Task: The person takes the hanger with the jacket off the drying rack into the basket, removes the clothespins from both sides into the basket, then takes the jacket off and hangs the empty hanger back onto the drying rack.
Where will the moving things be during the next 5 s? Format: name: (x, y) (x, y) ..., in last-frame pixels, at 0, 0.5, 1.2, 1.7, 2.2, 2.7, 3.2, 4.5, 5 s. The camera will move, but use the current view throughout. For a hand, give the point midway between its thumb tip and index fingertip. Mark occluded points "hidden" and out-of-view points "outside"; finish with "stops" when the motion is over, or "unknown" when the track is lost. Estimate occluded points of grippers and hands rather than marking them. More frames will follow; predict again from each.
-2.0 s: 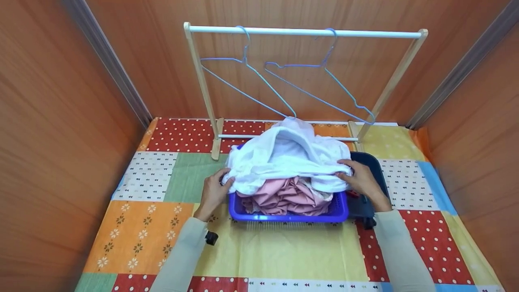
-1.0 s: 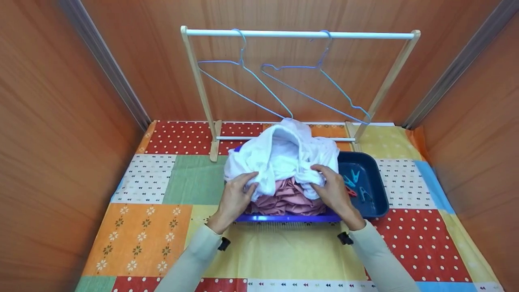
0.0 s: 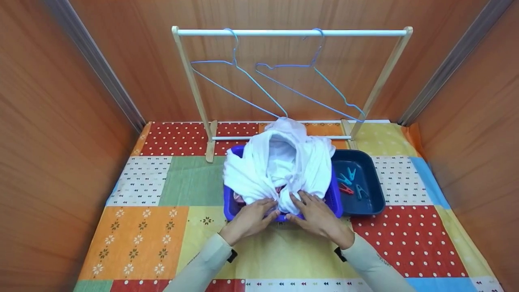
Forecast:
left hand: (274, 207) (250, 190) (218, 161) (221, 160) (219, 160) (225, 143) (241, 136) (276, 193) (274, 206)
right hand: (286, 205) (299, 188) (320, 143) (314, 138) (316, 140) (316, 127) (316, 123) (283, 188) (279, 208)

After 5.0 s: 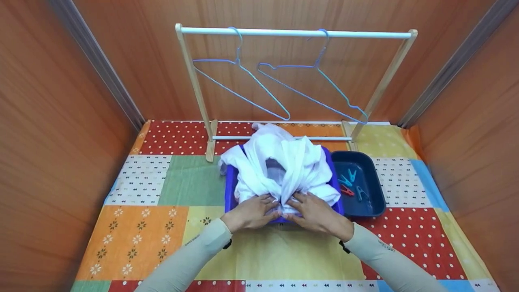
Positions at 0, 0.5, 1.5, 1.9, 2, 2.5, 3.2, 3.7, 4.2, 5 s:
left hand: (275, 208) (274, 207) (226, 154) (219, 149) (220, 149) (223, 153) (218, 142) (251, 140) (270, 151) (268, 187)
right hand: (281, 209) (285, 209) (303, 161) (301, 143) (301, 142) (294, 145) (301, 144) (296, 144) (284, 154) (277, 184)

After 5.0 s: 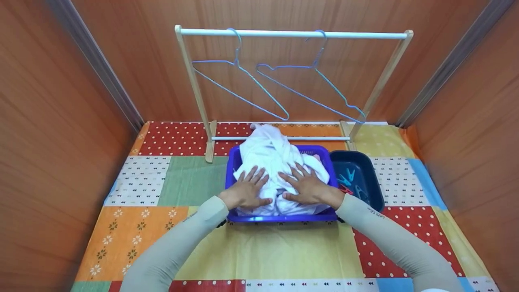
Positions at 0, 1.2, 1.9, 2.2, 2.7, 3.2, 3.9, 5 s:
left hand: (267, 187) (267, 197) (265, 180) (261, 166) (251, 143) (253, 142) (252, 145) (267, 156)
right hand: (277, 184) (276, 193) (279, 181) (284, 170) (284, 146) (278, 142) (277, 147) (286, 157)

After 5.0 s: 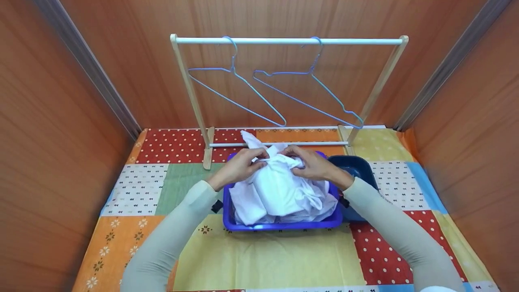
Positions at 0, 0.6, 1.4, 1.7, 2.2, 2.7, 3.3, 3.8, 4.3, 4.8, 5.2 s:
left hand: (265, 163) (264, 185) (267, 213) (264, 212) (264, 214) (262, 208) (242, 162) (247, 151) (249, 150) (246, 151) (250, 146)
right hand: (284, 164) (282, 185) (278, 213) unknown

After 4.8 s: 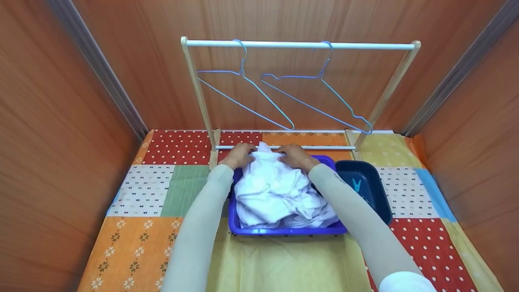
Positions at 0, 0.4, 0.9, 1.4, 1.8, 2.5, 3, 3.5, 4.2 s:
left hand: (253, 154) (257, 150) (269, 154) (279, 173) (274, 197) (272, 206) (272, 208) unknown
right hand: (272, 156) (274, 151) (283, 154) (283, 170) (284, 193) unknown

